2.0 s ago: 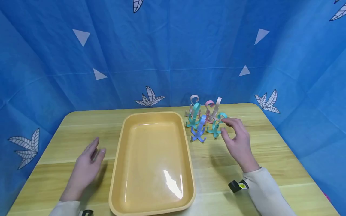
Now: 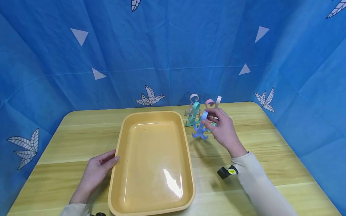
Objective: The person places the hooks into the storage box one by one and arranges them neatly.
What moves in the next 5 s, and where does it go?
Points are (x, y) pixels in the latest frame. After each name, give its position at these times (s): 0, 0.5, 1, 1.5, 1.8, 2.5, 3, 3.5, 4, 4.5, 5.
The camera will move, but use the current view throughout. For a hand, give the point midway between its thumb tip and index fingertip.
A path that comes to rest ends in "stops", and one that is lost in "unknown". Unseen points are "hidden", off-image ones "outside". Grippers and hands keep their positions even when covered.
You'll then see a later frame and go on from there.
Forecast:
blue plastic hook: (201, 127) (198, 123) (184, 120) (166, 120) (158, 122) (144, 128) stops
right hand: (204, 116) (200, 111) (184, 109) (164, 109) (156, 111) (140, 117) (139, 119) (144, 115) (156, 114) (174, 112) (199, 112)

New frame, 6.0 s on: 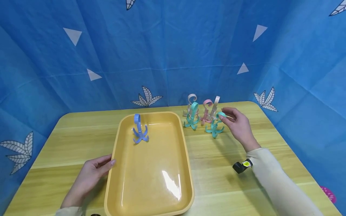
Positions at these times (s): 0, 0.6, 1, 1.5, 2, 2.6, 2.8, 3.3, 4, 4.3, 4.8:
teal plastic hook: (216, 125) (216, 126) (218, 127) (221, 125) (221, 119) (209, 117) (201, 115) (184, 112) (166, 119) (164, 123) (164, 128)
right hand: (222, 112) (223, 114) (223, 113) (226, 110) (225, 105) (211, 103) (205, 101) (184, 98) (164, 106) (164, 111) (163, 117)

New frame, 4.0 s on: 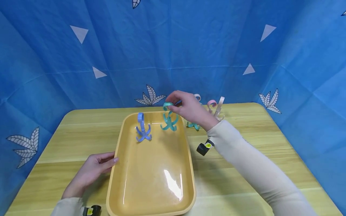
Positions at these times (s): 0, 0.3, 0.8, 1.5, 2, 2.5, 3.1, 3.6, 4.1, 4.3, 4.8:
teal plastic hook: (169, 119) (168, 122) (167, 127) stops
right hand: (168, 105) (168, 111) (167, 116) (169, 115) (177, 110) (189, 106) (204, 104) (213, 100) (223, 93) (224, 93) (224, 97)

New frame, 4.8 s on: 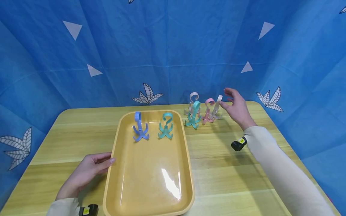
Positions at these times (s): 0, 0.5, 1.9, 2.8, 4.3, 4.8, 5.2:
white plastic hook: (217, 107) (217, 107) (227, 108) (236, 118) (216, 132) (200, 133) (183, 135)
right hand: (223, 95) (220, 97) (231, 96) (239, 104) (219, 120) (201, 122) (182, 122)

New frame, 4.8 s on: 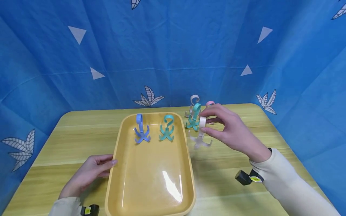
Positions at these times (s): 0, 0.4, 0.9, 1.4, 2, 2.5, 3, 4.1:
white plastic hook: (201, 134) (183, 136) (169, 140) (152, 144) (144, 149) (143, 151) stops
right hand: (201, 123) (183, 124) (167, 129) (150, 134) (141, 138) (140, 140) (146, 136) (182, 114)

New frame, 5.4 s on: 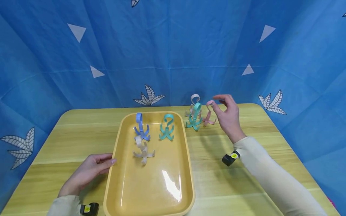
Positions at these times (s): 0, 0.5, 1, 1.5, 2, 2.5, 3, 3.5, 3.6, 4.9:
pink plastic hook: (209, 113) (209, 113) (209, 113) (210, 113) (213, 113) (217, 117) (215, 120) (209, 125) (207, 125) (192, 134)
right hand: (213, 101) (211, 101) (209, 101) (209, 103) (213, 101) (216, 104) (213, 108) (206, 112) (205, 113) (187, 123)

